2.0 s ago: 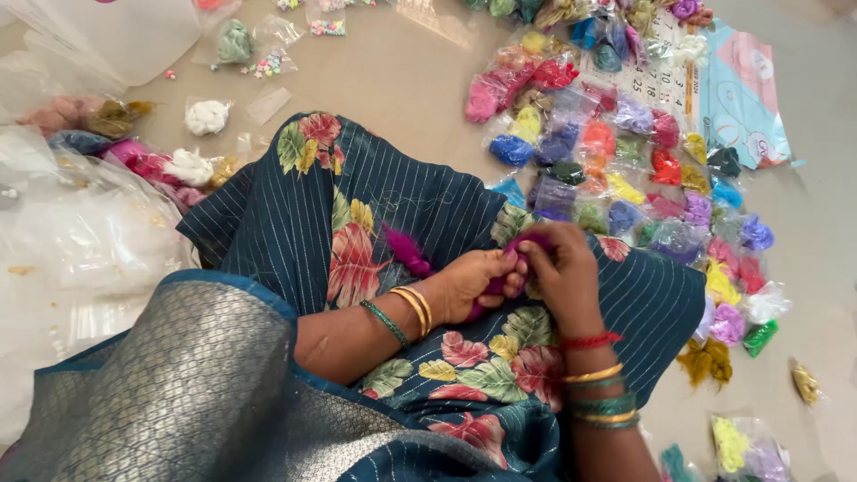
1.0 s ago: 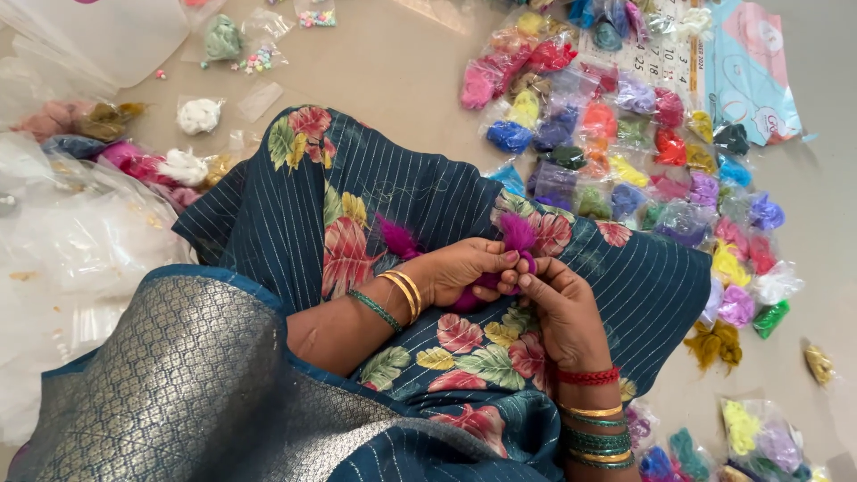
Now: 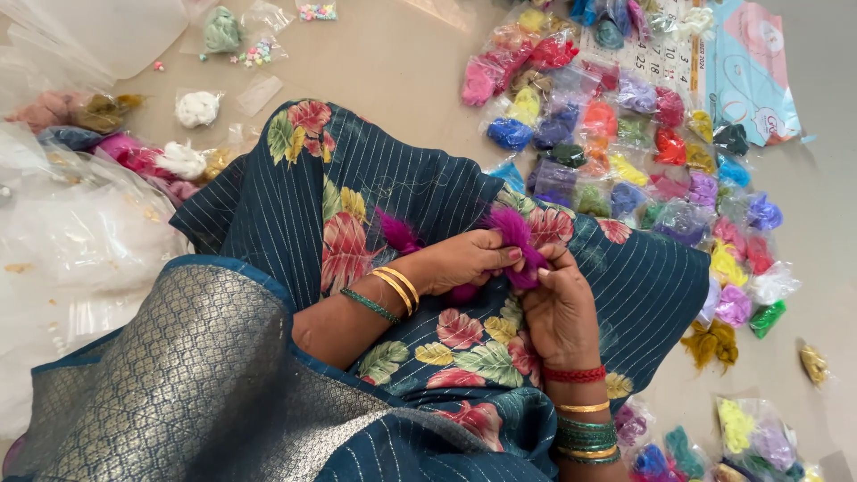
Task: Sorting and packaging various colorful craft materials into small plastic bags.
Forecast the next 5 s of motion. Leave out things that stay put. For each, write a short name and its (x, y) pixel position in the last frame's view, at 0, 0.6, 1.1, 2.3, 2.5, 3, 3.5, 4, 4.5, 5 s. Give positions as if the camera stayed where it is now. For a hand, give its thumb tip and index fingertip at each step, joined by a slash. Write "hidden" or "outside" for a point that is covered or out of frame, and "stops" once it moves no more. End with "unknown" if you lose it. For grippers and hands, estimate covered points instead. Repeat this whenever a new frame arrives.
magenta thread skein: (509, 261) (510, 256) (500, 254) (517, 270) (519, 277) (518, 270) (528, 272) (545, 288) (630, 331) (610, 340)
left hand: (520, 253)/(518, 270) (525, 265)/(519, 279) (505, 283)/(501, 293) (519, 262)/(519, 258) (523, 265)/(531, 271) (519, 251)/(530, 258) (525, 264)/(534, 255) (518, 303)/(542, 258) (503, 290)/(500, 281) (577, 315)/(572, 294)
right hand: (542, 271)/(544, 250) (527, 277)/(531, 253) (510, 287)/(496, 253) (535, 272)/(532, 262) (539, 273)/(549, 264) (536, 280)/(535, 261) (548, 279)/(546, 271) (638, 317)/(638, 306) (818, 394)/(816, 403) (566, 346)/(595, 264)

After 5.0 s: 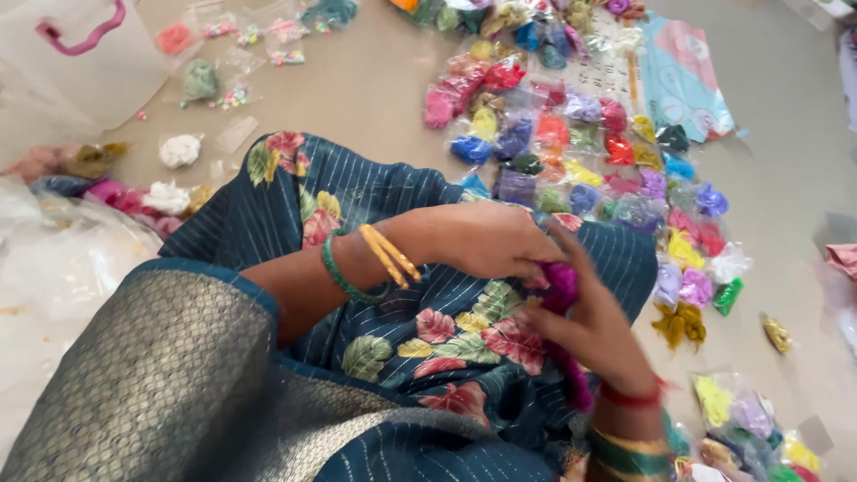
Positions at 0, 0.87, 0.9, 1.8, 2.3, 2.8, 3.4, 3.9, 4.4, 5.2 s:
magenta thread skein: (562, 301) (527, 281) (528, 276) (485, 274) (485, 295) (477, 290) (471, 285) (472, 281) (469, 279) (460, 280)
left hand: (531, 283)/(526, 266) (482, 281)/(477, 295) (480, 272)/(478, 289) (492, 318)/(482, 327) (490, 323)/(480, 328) (471, 286)/(479, 261) (470, 287)/(472, 268) (473, 286)/(471, 269) (464, 276)/(470, 268) (461, 262)/(455, 268)
right hand: (523, 311)/(542, 234) (604, 291)/(589, 264) (600, 294)/(584, 266) (496, 286)/(478, 253) (497, 291)/(486, 272) (496, 289)/(485, 272) (476, 305)/(478, 271) (486, 297)/(479, 275) (487, 289)/(482, 274) (485, 280)/(493, 268)

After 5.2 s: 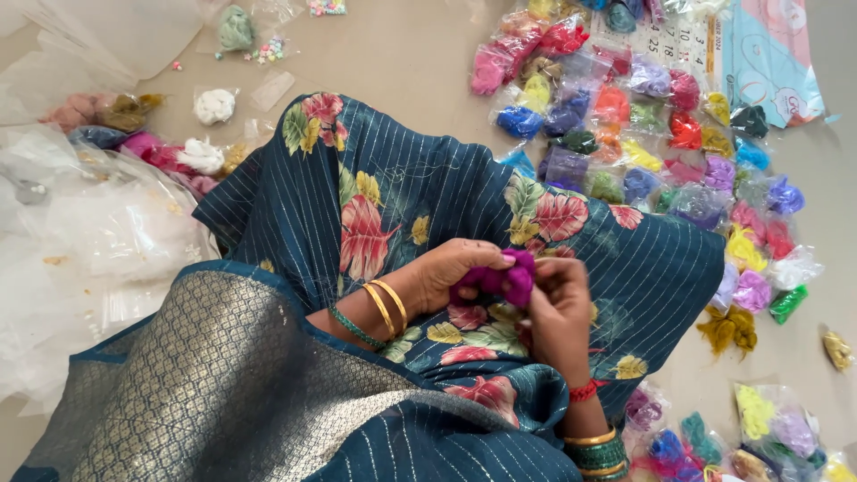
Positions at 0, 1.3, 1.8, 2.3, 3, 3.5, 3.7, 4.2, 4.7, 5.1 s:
magenta thread skein: (503, 278) (520, 275) (579, 276) (557, 288) (673, 366) outside hidden hidden hidden (733, 442)
left hand: (506, 259)/(499, 265) (515, 238)/(511, 233) (549, 302)/(555, 287) (542, 292)/(548, 286) (517, 222)/(518, 229) (514, 266)/(512, 267) (517, 266)/(514, 268) (517, 262)/(514, 265) stops
right hand: (531, 281)/(540, 269) (539, 321)/(535, 292) (603, 268)/(599, 235) (558, 275)/(561, 242) (660, 361)/(671, 349) outside (704, 458)/(699, 454) (633, 480)/outside (627, 421)/(633, 414) (707, 428)/(710, 425)

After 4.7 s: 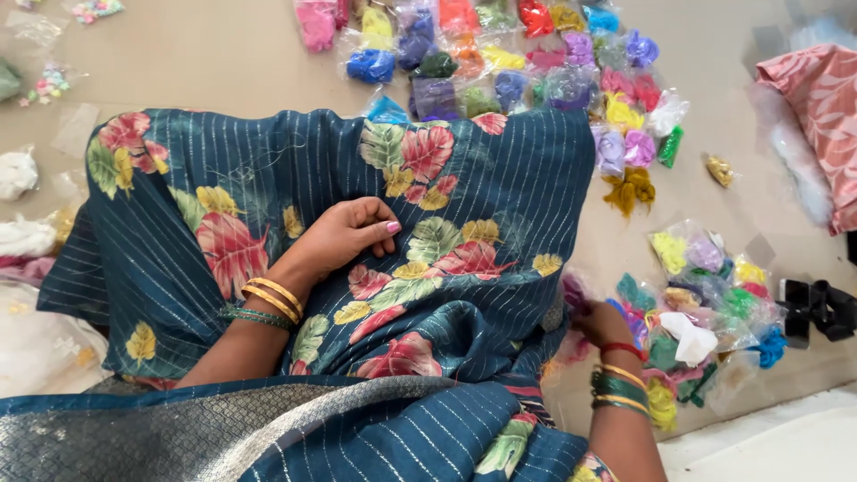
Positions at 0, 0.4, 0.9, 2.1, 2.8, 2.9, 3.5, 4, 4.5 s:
magenta thread skein: hidden (654, 305) (661, 290) (607, 283) (560, 278) (555, 275) (539, 270) (578, 273) (540, 260)
small clear plastic bag: hidden (611, 303) (617, 266) (538, 262) (520, 235) (516, 238) (509, 241) (512, 236) (491, 234)
navy blue thread bundle: hidden (599, 299) (604, 264) (512, 255) (506, 234) (505, 235) (500, 240) (534, 249) (501, 234)
left hand: (396, 226)/(397, 229) (394, 224)/(396, 228) (405, 227)/(403, 227) (496, 245)/(512, 245) (491, 238)/(504, 229) (491, 241)/(502, 237) (494, 250)/(489, 245) (477, 221)/(472, 224) (473, 226)/(475, 226)
right hand: (576, 319)/(579, 311) (631, 303)/(633, 298) (649, 264)/(655, 266) (578, 261)/(604, 253) (541, 254)/(536, 234) (537, 249)/(530, 231) (513, 263)/(508, 234) (567, 256)/(570, 241) (510, 259)/(523, 217)

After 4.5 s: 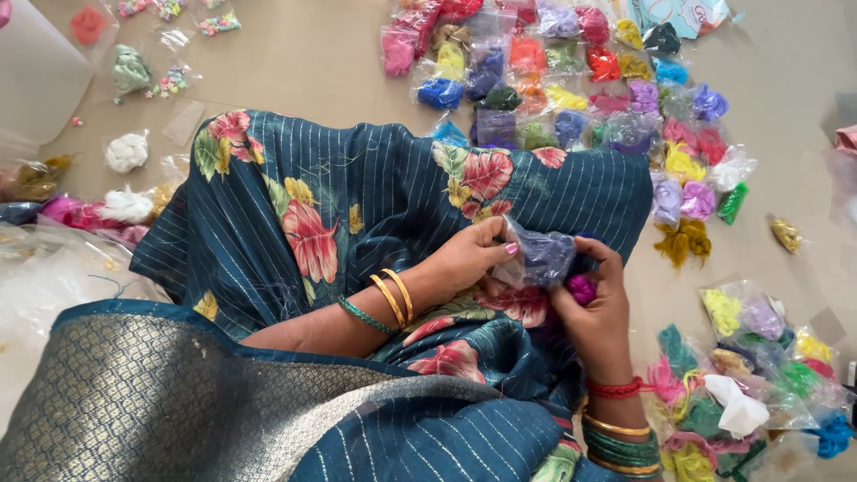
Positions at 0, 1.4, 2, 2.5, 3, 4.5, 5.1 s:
magenta thread skein: (581, 288) (580, 266) (525, 244) (501, 248) (500, 256) hidden (465, 247)
small clear plastic bag: (534, 257) (504, 230) (484, 219) (518, 234) hidden (498, 254) (491, 239)
navy blue thread bundle: (546, 257) (626, 399) stops
left hand: (517, 247)/(519, 248) (497, 235)/(507, 215) (497, 255)/(512, 220) (489, 259)/(515, 221) (483, 260)/(507, 228) (491, 270)/(516, 227) (488, 259)/(480, 233)
right hand: (551, 284)/(569, 244) (554, 282)/(558, 249) (534, 270)/(525, 243) (514, 267)/(508, 239) (495, 258)/(503, 241) (497, 292)/(493, 276) (528, 276)/(526, 266)

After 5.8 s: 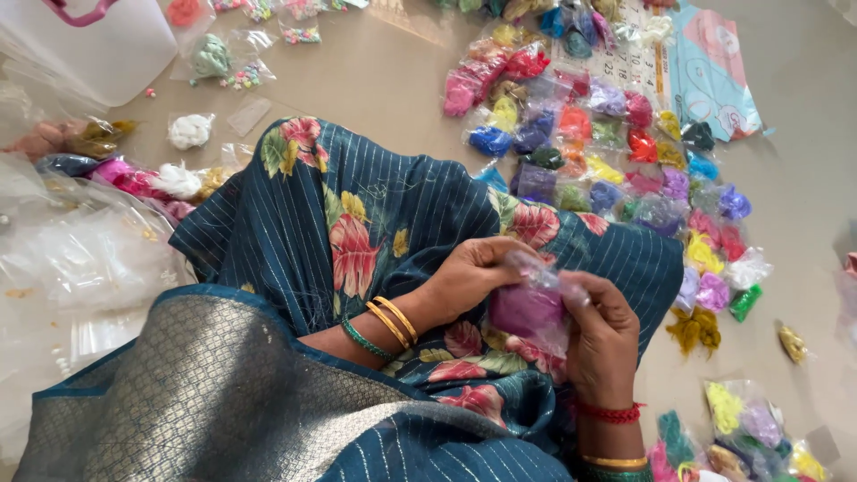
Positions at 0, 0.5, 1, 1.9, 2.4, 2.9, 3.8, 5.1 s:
magenta thread skein: (524, 311) (523, 337) (459, 202) (451, 142) (471, 134) (480, 120) stops
small clear plastic bag: (530, 301) (535, 326) (465, 198) (455, 140) (477, 132) (483, 119) stops
bag of pale green thread: (210, 56) (210, 56) (210, 56) (210, 56) (210, 56) (210, 56) (216, 87) (572, 298)
left hand: (529, 275)/(541, 266) (538, 310)/(537, 289) (442, 175)/(446, 171) (448, 120)/(454, 119) (485, 117)/(477, 85) (327, 86)/(335, 77) (226, 105)/(209, 72) (554, 294)/(547, 279)
right hand: (573, 291)/(573, 279) (550, 310)/(562, 286) (716, 404)/(704, 399) (631, 237)/(638, 223) (633, 232)/(636, 223) (631, 236)/(635, 229) (636, 231)/(640, 223) (597, 319)/(582, 270)

